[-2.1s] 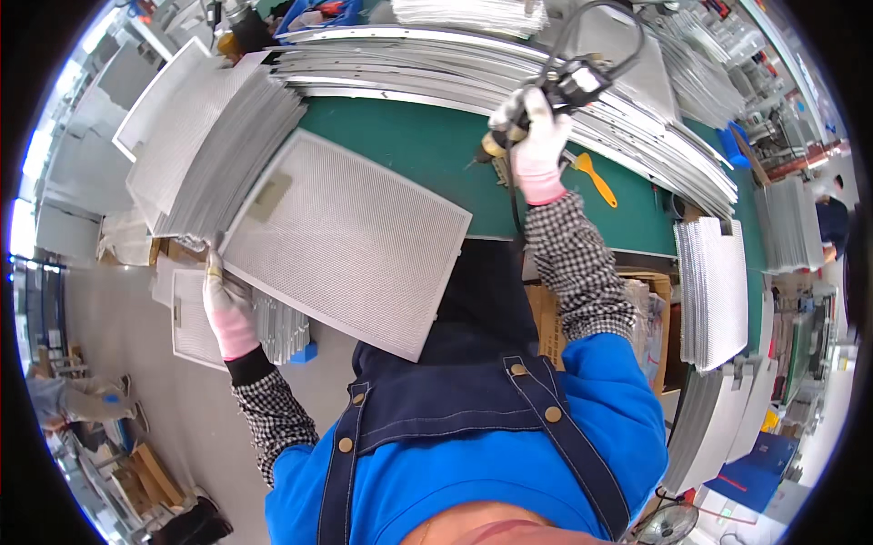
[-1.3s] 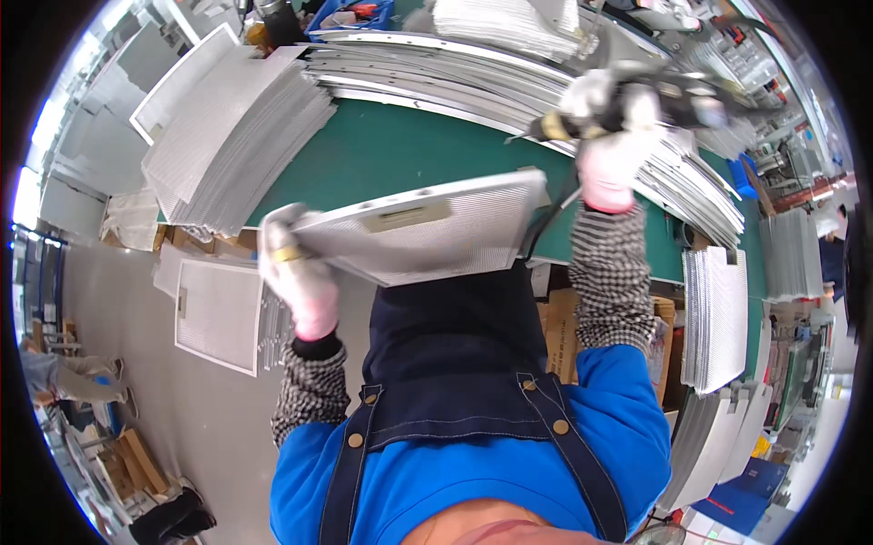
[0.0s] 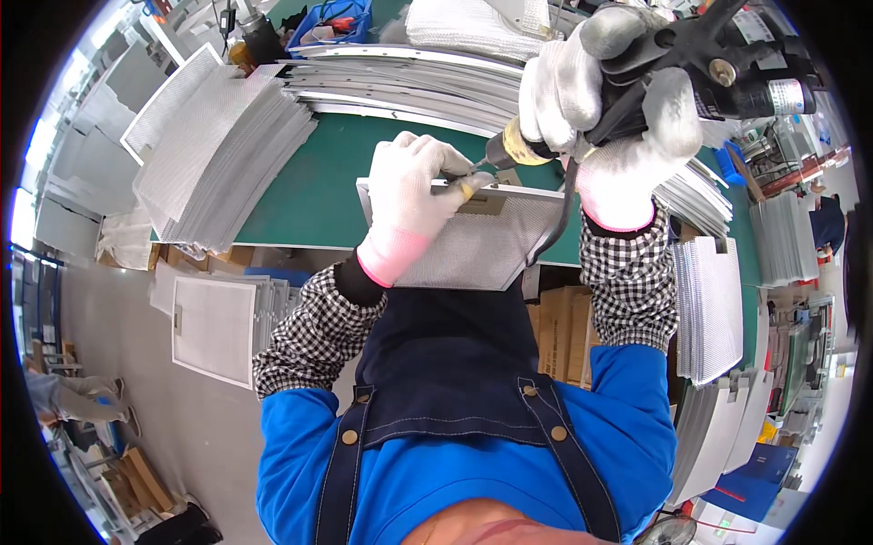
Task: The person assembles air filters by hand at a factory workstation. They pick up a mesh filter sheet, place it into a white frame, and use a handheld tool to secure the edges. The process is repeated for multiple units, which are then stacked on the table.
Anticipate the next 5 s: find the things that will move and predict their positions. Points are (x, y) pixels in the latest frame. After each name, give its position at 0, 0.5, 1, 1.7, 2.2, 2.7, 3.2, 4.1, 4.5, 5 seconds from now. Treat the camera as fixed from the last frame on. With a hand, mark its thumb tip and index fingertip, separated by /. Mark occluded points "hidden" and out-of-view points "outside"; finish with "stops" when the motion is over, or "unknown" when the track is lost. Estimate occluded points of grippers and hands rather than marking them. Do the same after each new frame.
framed mesh filter: (467, 237) (469, 241) (469, 257) (476, 252) (472, 256) (474, 261) (475, 263) (376, 187) (105, 373) (200, 342)
corded electric screwdriver: (655, 93) (548, 91) (502, 101) (542, 101) (485, 105) (483, 120) (485, 122) (614, 212) stops
left hand: (478, 180)/(458, 178) (479, 182)/(472, 169) (476, 235)/(471, 213) (483, 230)/(476, 214) (472, 241)/(472, 225) (472, 252)/(478, 230) (467, 256)/(471, 230) (276, 227)/(289, 219) (122, 434)/(128, 439) (190, 387)/(203, 392)
right hand: (700, 94)/(589, 39) (510, 36)/(500, 21) (477, 35)/(461, 56) (575, 79)/(491, 72) (489, 89)/(451, 105) (487, 112)/(447, 130) (485, 96)/(453, 128) (637, 191)/(645, 169) (642, 112)/(660, 110) (661, 99)/(677, 102)

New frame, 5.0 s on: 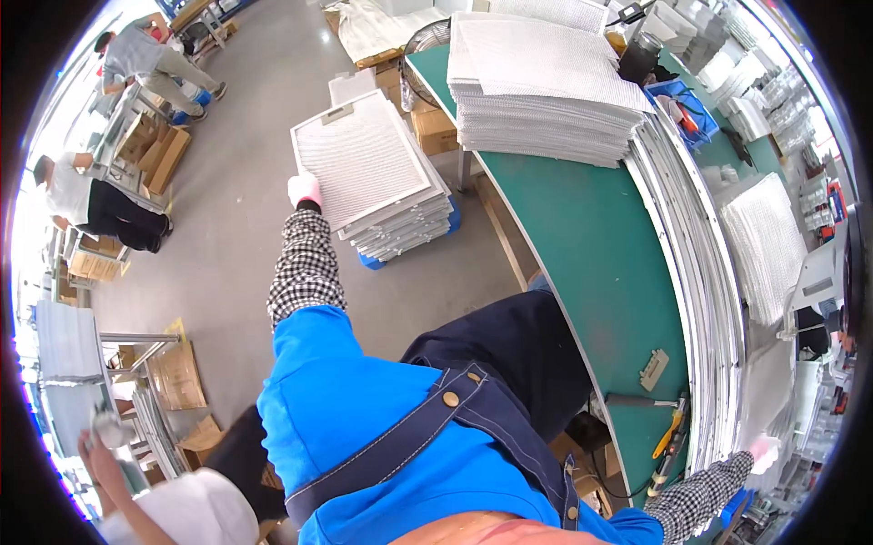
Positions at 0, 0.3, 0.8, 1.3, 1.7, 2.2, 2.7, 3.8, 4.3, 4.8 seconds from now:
framed mesh filter: (360, 159) (378, 163) stops
notched mesh sheet: (539, 57) (539, 57) (549, 56) (637, 55) (618, 351) (605, 362) (602, 369) (598, 372) hidden hidden
notched mesh sheet: (767, 392) (765, 396) (765, 500) (717, 513) (622, 402) (581, 376) (581, 356) (592, 372) hidden hidden
notched mesh sheet: (761, 245) (761, 245) (761, 245) (761, 245) (761, 245) (761, 245) (761, 245) (809, 280) (597, 373) (596, 380)
left hand: (304, 166)/(306, 180) (312, 170)/(303, 177) (650, 92)/(639, 70) outside (654, 195)/(673, 220) (651, 234)/(672, 287) (651, 246)/(666, 283) (653, 251)/(669, 297) (647, 243)/(663, 289) (650, 249)/(664, 291)
right hand: (767, 432)/(770, 446) (796, 456)/(797, 451) (711, 521)/(721, 524) outside (669, 467)/(685, 450) (621, 425)/(634, 408) (710, 411)/(717, 408) (800, 337)/(804, 332) (620, 417)/(630, 403) (611, 427)/(621, 414)

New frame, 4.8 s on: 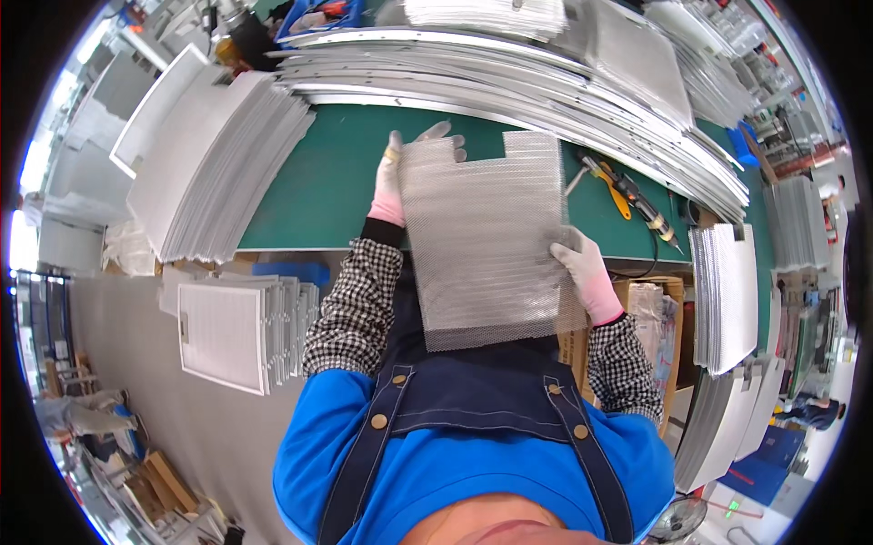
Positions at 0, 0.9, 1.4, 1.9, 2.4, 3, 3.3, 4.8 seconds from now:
notched mesh sheet: (491, 245) (477, 236) (475, 236) (474, 235) hidden hidden hidden hidden
notched mesh sheet: (641, 61) (641, 61) (634, 54) (664, 56) (520, 232) (489, 252) (477, 248) hidden
notched mesh sheet: (733, 296) (733, 296) (733, 296) (733, 296) (733, 296) (733, 296) (733, 296) (518, 232)
left hand: (386, 130)/(444, 128) (390, 131)/(436, 130) (391, 131)/(439, 131) (389, 132)/(438, 131) (378, 127)/(441, 129) (374, 132)/(445, 128) (366, 138)/(422, 131) (369, 129)/(435, 124)
right hand: (554, 246)/(549, 228) (683, 84)/(709, 84) (665, 89)/(690, 92) (708, 93)/(708, 78) (590, 240)/(585, 215) (553, 253)/(547, 228) (554, 259)/(552, 242) (599, 224)/(600, 200)

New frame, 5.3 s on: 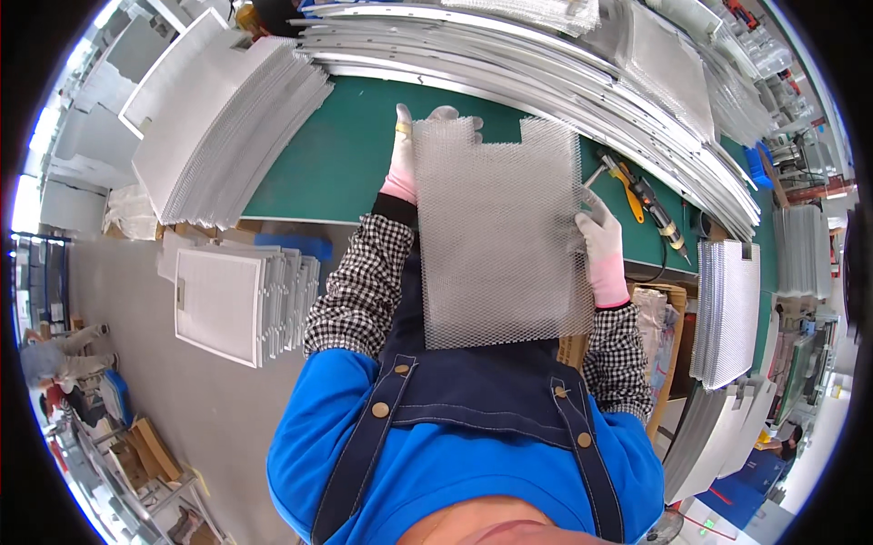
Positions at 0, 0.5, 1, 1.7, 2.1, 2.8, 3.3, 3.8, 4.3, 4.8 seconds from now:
notched mesh sheet: (502, 234) (462, 193) (514, 292) (530, 301) (535, 256) (503, 261) (492, 268) (496, 265) (509, 245) (514, 249)
gray-beige plastic latch: hidden hidden (567, 186) (648, 165) (680, 158) (526, 182) (539, 186) (546, 166) (523, 154) (527, 168)
left hand: (395, 104)/(456, 110) (283, 52)/(393, 18) (419, 323)/(500, 225) (374, 301)/(445, 234) (443, 194)/(465, 154) (456, 184)/(477, 153) (503, 167)/(493, 108) (523, 174)/(516, 155) (500, 156)/(487, 141) (502, 167)/(515, 143)
right hand: (581, 217)/(578, 191) (541, 244)/(537, 201) (526, 319)/(523, 305) (550, 184)/(553, 180) (645, 157)/(640, 143) (553, 175)/(542, 165) (569, 159)/(562, 158) (576, 146)/(567, 139) (548, 159)/(535, 133) (550, 181)/(546, 166)

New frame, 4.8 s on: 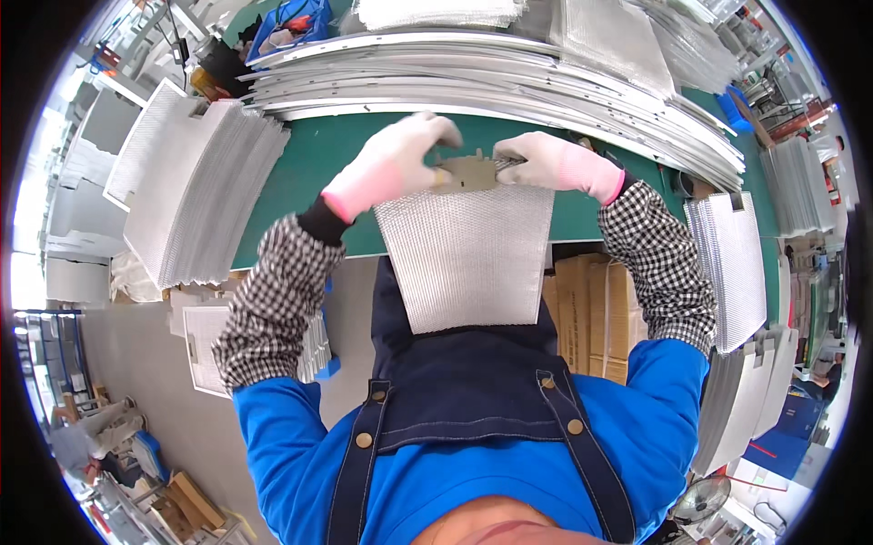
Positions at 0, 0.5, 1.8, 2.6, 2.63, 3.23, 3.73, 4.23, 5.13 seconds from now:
notched mesh sheet: (468, 256) (472, 255) (468, 244) (482, 265) (483, 267) (472, 272) (474, 277) (452, 276) (445, 245)
gray-beige plastic latch: (468, 173) (475, 176) (468, 176) (484, 215) (484, 218) (476, 226) (461, 240) (423, 240) (415, 196)
long aluminum frame strip: hidden hidden (442, 40) (471, 195) (472, 197) (464, 204) (462, 216) (430, 211) (422, 168)
left hand: (448, 177)/(457, 150) (439, 193)/(443, 164) (378, 170)/(393, 164) (391, 212)/(383, 195) (399, 210)/(387, 191) (384, 233)/(369, 209) (398, 251)/(383, 236) (363, 238)/(351, 234) (368, 201)/(354, 200)
right hand: (502, 178)/(497, 164) (512, 175)/(512, 163) (623, 120)/(620, 106) (496, 206)/(491, 191) (494, 211)/(491, 196) (576, 205)/(567, 189) (552, 221)/(564, 200) (515, 213)/(524, 202) (510, 212)/(507, 205)

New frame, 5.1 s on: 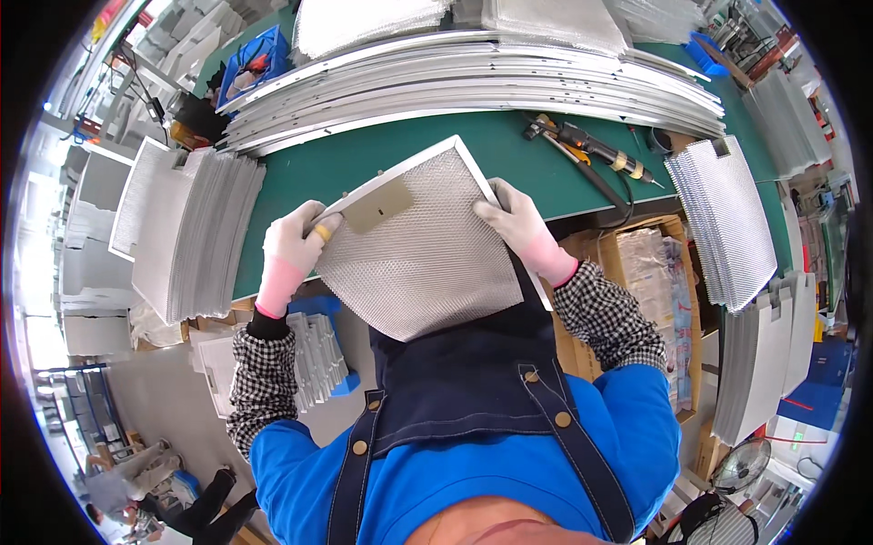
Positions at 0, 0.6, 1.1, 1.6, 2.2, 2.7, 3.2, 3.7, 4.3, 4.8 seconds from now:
notched mesh sheet: (416, 248) (438, 214) (470, 190) (476, 175) (416, 59) (451, 268) (416, 300) (427, 304) (401, 307) (421, 299)
gray-beige plastic latch: (378, 206) (438, 113) (498, 87) (486, 74) outside (387, 269) (336, 330) (334, 338) hidden hidden
long aluminum frame strip: (382, 178) (416, 91) (489, 64) (485, 52) outside (369, 285) (321, 340) (320, 346) (303, 370) (286, 272)
left hand: (337, 219)/(326, 220) (324, 138)/(327, 137) (390, 229)/(394, 224) (392, 264)/(389, 245) (366, 209)/(368, 202) (366, 249)/(347, 230) (362, 245)/(360, 228) (372, 256)/(369, 239) (393, 248)/(389, 241) (472, 222)/(470, 206)
right hand: (475, 205)/(474, 198) (539, 185)/(527, 173) (570, 184)/(564, 171) (575, 167)/(571, 146) (573, 59)/(566, 25) (468, 193)/(463, 190) (400, 233)/(400, 223) (446, 235)/(440, 220) (405, 241)/(410, 234) (491, 222)/(498, 218)

